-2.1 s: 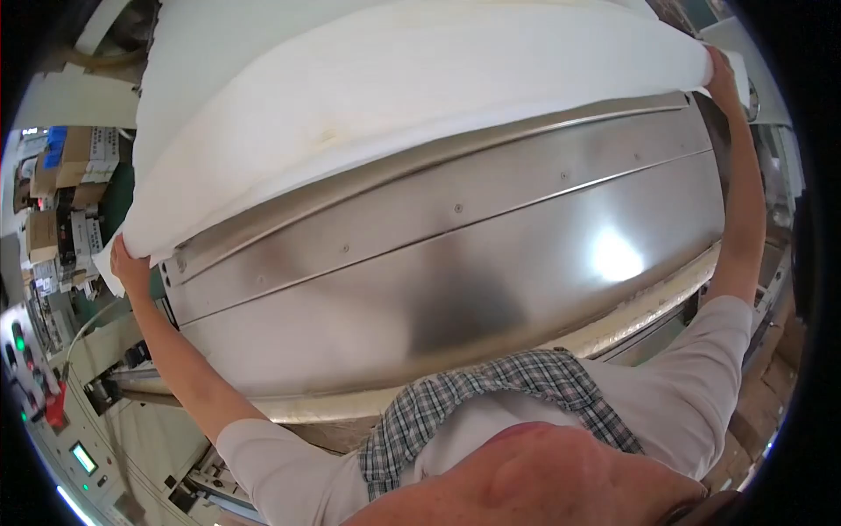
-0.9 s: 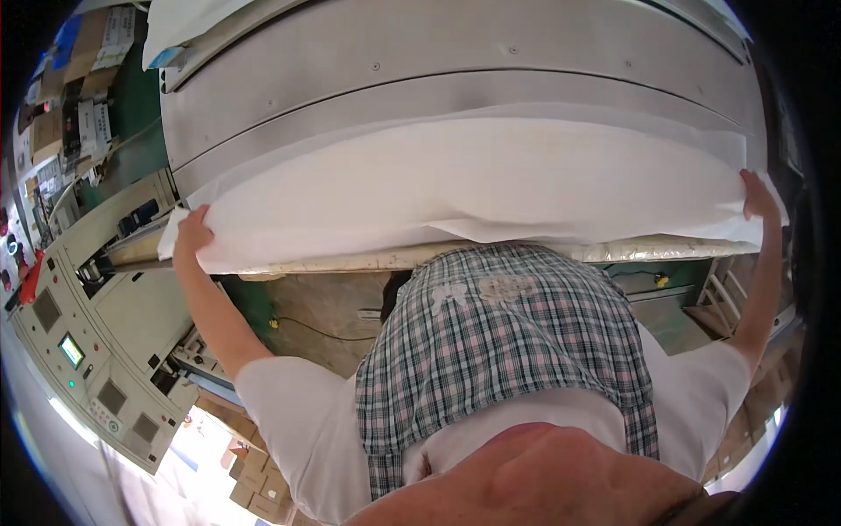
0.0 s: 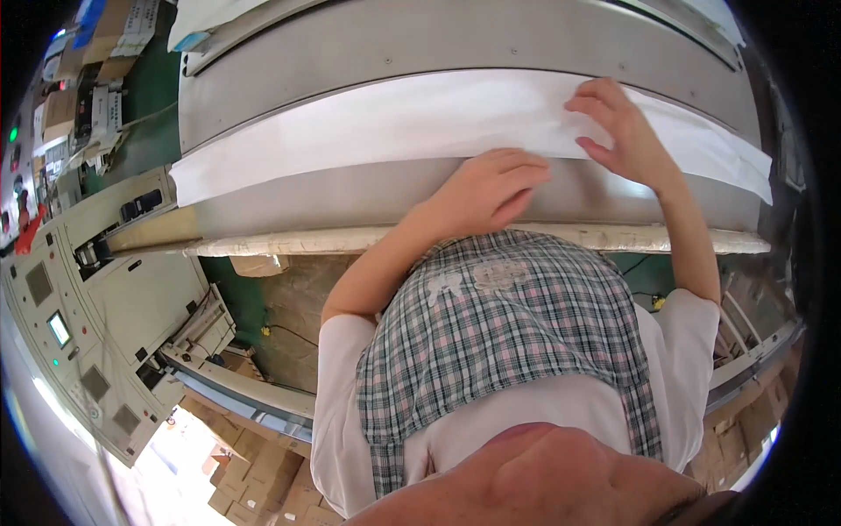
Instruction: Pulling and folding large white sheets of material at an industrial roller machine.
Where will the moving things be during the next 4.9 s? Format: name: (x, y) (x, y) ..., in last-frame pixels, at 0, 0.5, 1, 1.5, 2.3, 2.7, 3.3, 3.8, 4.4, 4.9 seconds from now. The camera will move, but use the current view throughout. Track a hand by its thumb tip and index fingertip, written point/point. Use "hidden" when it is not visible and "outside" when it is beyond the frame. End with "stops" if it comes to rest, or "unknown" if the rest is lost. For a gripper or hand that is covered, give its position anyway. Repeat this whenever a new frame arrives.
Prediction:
long white sheet bundle: (473, 116) (377, 121) (371, 123) (413, 146) (485, 119) (516, 128) (492, 128) (364, 182) (281, 213) (230, 209)
left hand: (526, 193)/(544, 178) (261, 168)/(247, 152) (174, 154)/(171, 151) (233, 164)/(235, 167) (233, 164)/(224, 161) (248, 156)/(238, 150) (252, 162)/(238, 155) (252, 213)/(233, 209) (253, 211)/(241, 207) (185, 210)/(173, 207)
right hand: (589, 129)/(581, 106) (536, 139)/(531, 131) (407, 150)/(390, 139) (509, 156)/(499, 129) (700, 140)/(702, 118) (754, 164)/(757, 161) (718, 104)/(715, 106) (644, 164)/(632, 134) (507, 167)/(464, 133) (324, 209)/(308, 167)

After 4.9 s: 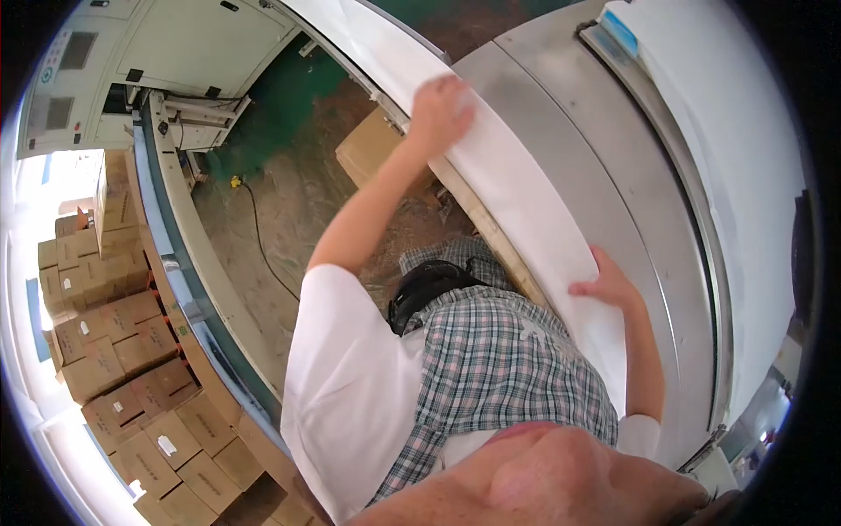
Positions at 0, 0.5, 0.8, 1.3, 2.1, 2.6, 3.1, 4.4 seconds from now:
long white sheet bundle: (499, 171) (467, 135) (472, 137) (444, 115) (394, 65) outside stops
left hand: (470, 107)/(466, 86) (353, 14)/(346, 9) (341, 10)/(330, 5) (428, 79)/(423, 55) (520, 143)/(528, 117) (610, 48)/(606, 50) (623, 42)/(621, 44) outside/(610, 1)
right hand: (570, 292)/(577, 246) (621, 405)/(627, 374) (622, 410)/(630, 384) (576, 284)/(575, 257) (636, 250)/(635, 248) (649, 263)/(648, 271) (650, 267)/(648, 274) (648, 271)/(647, 278)

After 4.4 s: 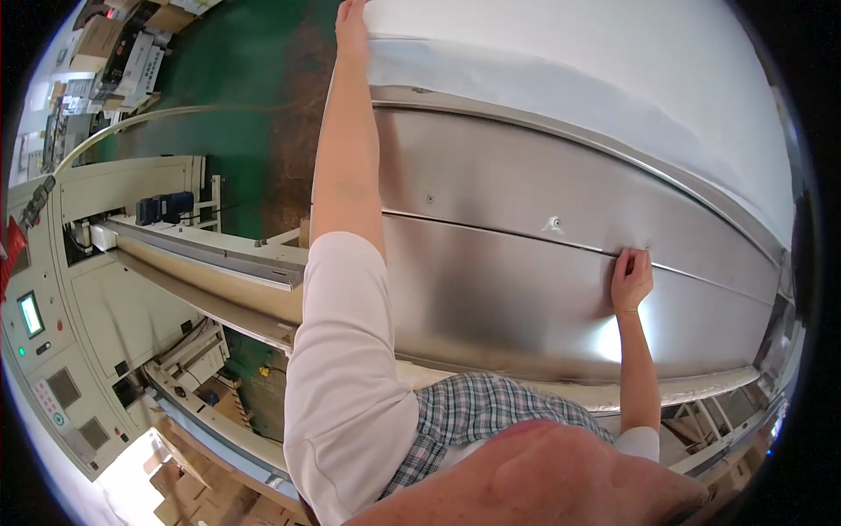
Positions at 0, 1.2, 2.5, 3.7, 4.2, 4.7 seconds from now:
long white sheet bundle: hidden (609, 98) (711, 157) (687, 318) (655, 326) (653, 301)
left hand: outside/(365, 1) (521, 92)/(522, 38) (405, 91)/(412, 46) (381, 273)/(372, 241) (362, 305)/(366, 270) (420, 242)/(429, 221)
right hand: (626, 250)/(630, 259) (611, 131)/(614, 121) (776, 224)/(784, 211) (762, 330)/(769, 317) (753, 332)/(755, 316) (761, 309)/(755, 297)

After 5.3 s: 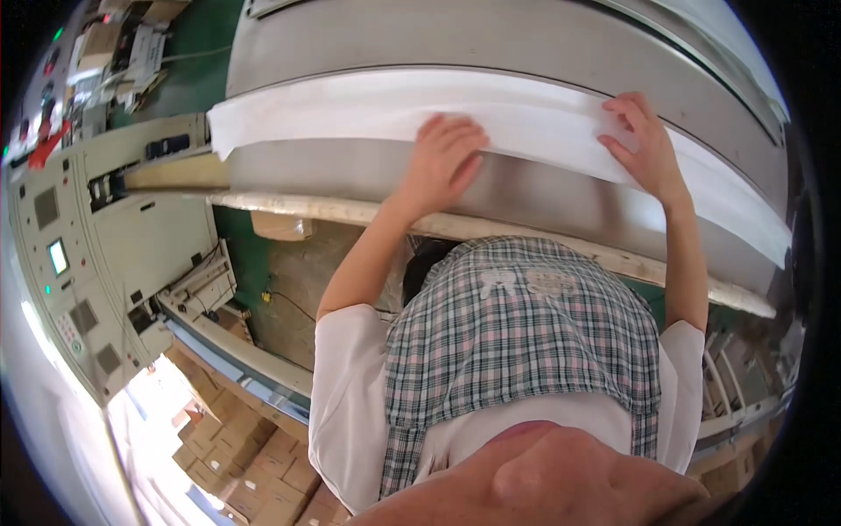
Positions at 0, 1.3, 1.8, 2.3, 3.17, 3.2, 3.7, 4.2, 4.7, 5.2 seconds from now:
long white sheet bundle: (506, 114) (576, 138) (603, 147) (670, 169) (463, 173) (458, 179) (337, 176) (248, 175) (107, 152) (107, 152)
left hand: (471, 156)/(482, 139) (403, 74)/(393, 82) (309, 108)/(302, 108) (408, 100)/(384, 85) (374, 173)/(359, 161) (374, 177)/(359, 166) (401, 197)/(387, 182) (327, 147)/(324, 136) outside outside
right hand: (616, 137)/(613, 107) (683, 175)/(686, 152) (773, 230)/(778, 214) unknown

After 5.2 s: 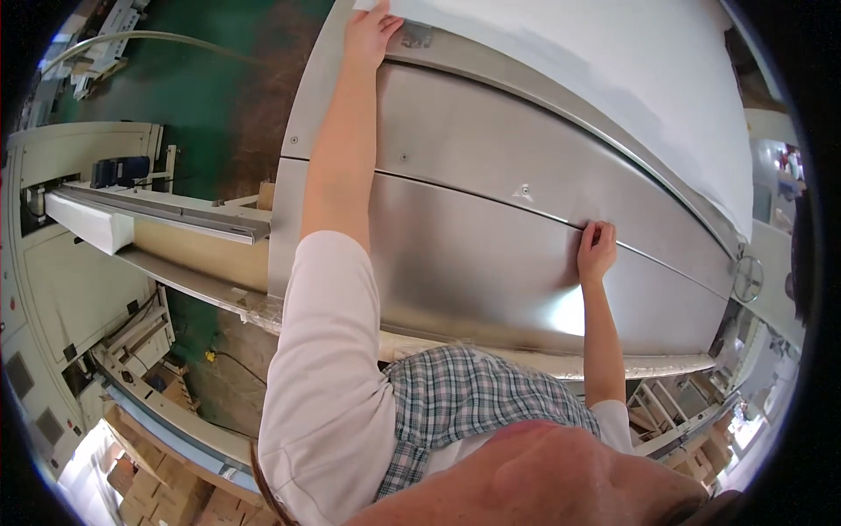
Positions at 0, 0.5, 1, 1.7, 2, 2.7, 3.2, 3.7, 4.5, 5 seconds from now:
long white sheet bundle: hidden hidden hidden (573, 49) (577, 66) (601, 96) (647, 127) (657, 143) (708, 224) (626, 321)
left hand: (382, 5)/(384, 6) outside outside outside (509, 47)/(514, 12) (486, 62)/(489, 9) (421, 43)/(423, 2) (380, 39)/(394, 5) (392, 30)/outside (353, 275)/(353, 249)
right hand: (592, 223)/(594, 227) (593, 223)/(595, 228) (594, 227)/(596, 231) (593, 227)/(596, 233) (599, 196)/(600, 197) (616, 68)/(620, 76) (705, 195)/(709, 162) (734, 224)/(739, 206) (754, 284)/(763, 275) (700, 346)/(709, 333)

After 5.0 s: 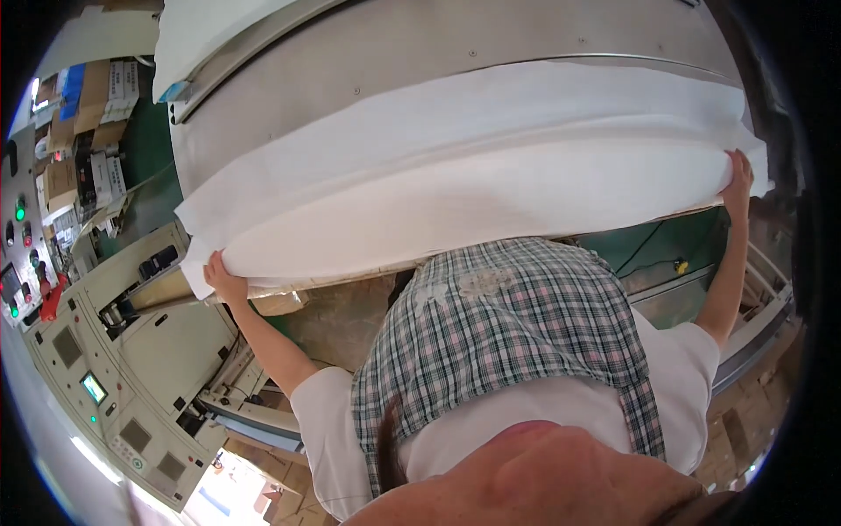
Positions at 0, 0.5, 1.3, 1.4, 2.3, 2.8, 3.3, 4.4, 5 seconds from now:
long white sheet bundle: (473, 184) (467, 176) (446, 122) (429, 129) (354, 152) (406, 154) (455, 122) stops
left hand: (235, 263)/(220, 250) (219, 263)/(222, 238) (397, 193)/(406, 178) (419, 198)/(427, 183) (185, 205)/(186, 200) (240, 209)/(243, 211) (243, 209)/(236, 205) (237, 216)/(232, 217) (237, 215)/(233, 215)
right hand: (732, 173)/(733, 147) (734, 139)/(724, 119) (615, 94)/(607, 65) (561, 112)/(546, 83) (382, 168)/(365, 160) (562, 130)/(548, 110) (661, 87)/(654, 70) (707, 103)/(711, 96) (677, 51)/(683, 43)

